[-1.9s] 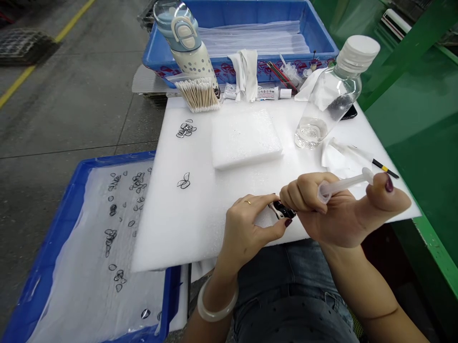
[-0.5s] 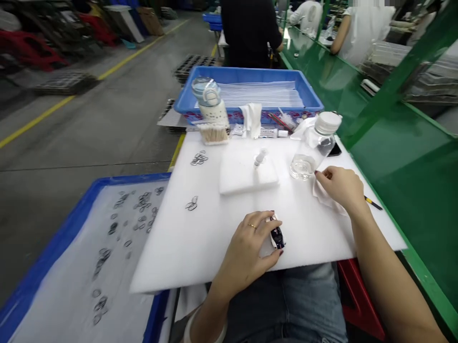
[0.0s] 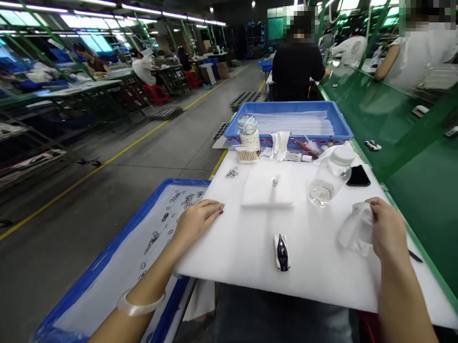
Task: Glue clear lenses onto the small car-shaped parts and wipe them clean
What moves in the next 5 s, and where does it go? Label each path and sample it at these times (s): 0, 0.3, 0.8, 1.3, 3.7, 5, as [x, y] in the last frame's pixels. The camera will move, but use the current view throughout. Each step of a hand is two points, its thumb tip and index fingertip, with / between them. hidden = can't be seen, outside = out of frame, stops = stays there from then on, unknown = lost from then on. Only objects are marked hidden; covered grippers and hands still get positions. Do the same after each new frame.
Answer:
white wiping cloth: [352, 226] [357, 223] [387, 227] [391, 236] [276, 270] [299, 253]
left hand: [219, 210]/[223, 207] [217, 213]/[220, 213] [218, 211]/[217, 215] [221, 216]/[228, 215] unknown

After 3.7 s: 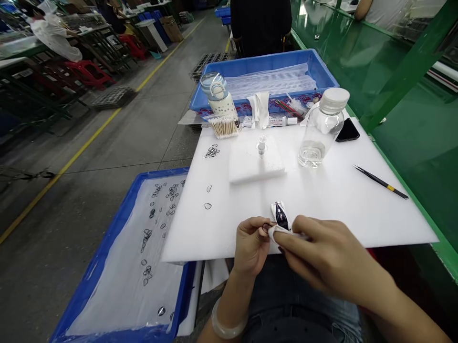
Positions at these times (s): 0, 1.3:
white wiping cloth: [278, 232] [298, 213]
right hand: [290, 242]/[276, 234] [290, 216]/[287, 208]

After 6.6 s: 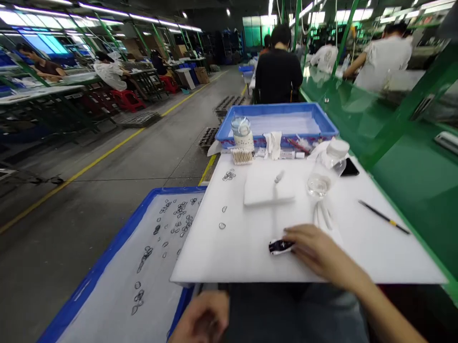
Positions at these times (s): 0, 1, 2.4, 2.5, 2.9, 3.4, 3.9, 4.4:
clear glue syringe: [279, 177] [334, 220] [336, 244] [336, 244] [332, 247] [348, 176] [270, 175] [270, 175]
black and white toy car: [281, 247] [301, 246] [299, 245] [298, 245] [300, 246] [303, 251] [298, 250] [293, 244]
white wiping cloth: [326, 217] [326, 217] [326, 217] [326, 217] [326, 217] [326, 217] [326, 217] [330, 232]
left hand: [219, 324]/[227, 324] [305, 249]/[299, 233] [305, 246]/[298, 232] [305, 246]/[298, 232] [307, 249]/[298, 232] [308, 259]/[299, 236] [298, 261]/[298, 234] [220, 226]/[224, 221]
right hand: [296, 244]/[282, 238] [329, 213]/[322, 237] [318, 231]/[331, 257] [318, 233]/[331, 257] [347, 234]/[329, 258] [316, 158]/[306, 188] [319, 194]/[326, 205] [339, 203]/[345, 215]

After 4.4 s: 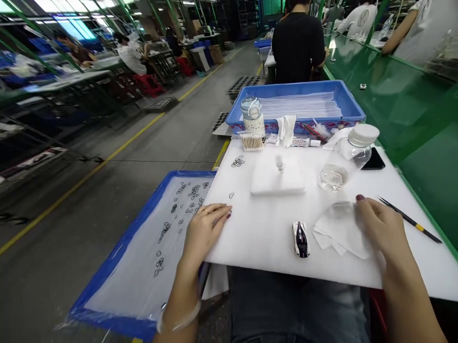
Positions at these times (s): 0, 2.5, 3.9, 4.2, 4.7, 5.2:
white wiping cloth: [342, 232] [376, 186] [285, 238] [300, 231] [318, 237] [365, 243]
clear plastic bottle with white cap: [346, 160] [375, 168] [338, 159] stops
small black-rimmed clear lens: [230, 209] [309, 230] hidden [291, 235] [286, 236] [285, 235]
left hand: [226, 213]/[231, 208] [304, 232]/[304, 227] [287, 238]/[286, 234] [289, 240]/[287, 233] [290, 237]/[288, 231] [287, 236]/[288, 230]
right hand: [358, 201]/[363, 215] [407, 156]/[393, 161] [296, 246]/[288, 242] [307, 237]/[302, 234] [325, 244]/[317, 246] [401, 235]/[386, 231]

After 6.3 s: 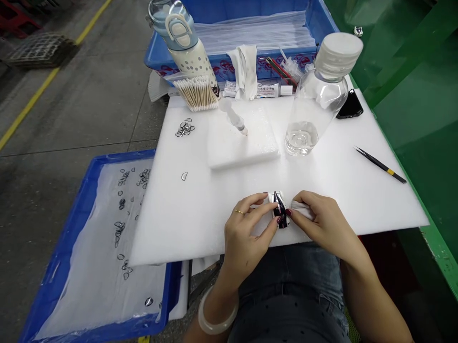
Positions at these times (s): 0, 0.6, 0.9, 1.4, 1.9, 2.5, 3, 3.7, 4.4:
white wiping cloth: [301, 209] [301, 208] [301, 209] [300, 208] [318, 209] [326, 208] [286, 218] [326, 178] [326, 178]
left hand: [276, 215]/[278, 204] [272, 214]/[275, 216] [272, 215]/[275, 216] [271, 214]/[273, 217] [281, 217]/[278, 200] [276, 214]/[278, 200] [270, 212]/[279, 199] [272, 207]/[279, 196] [274, 213]/[275, 194]
right hand: [290, 209]/[294, 215] [289, 209]/[296, 215] [289, 210]/[296, 216] [289, 210]/[295, 215] [311, 217]/[306, 213] [291, 207]/[286, 203] [285, 227]/[280, 227] [288, 215]/[291, 208] [294, 215]/[293, 188]

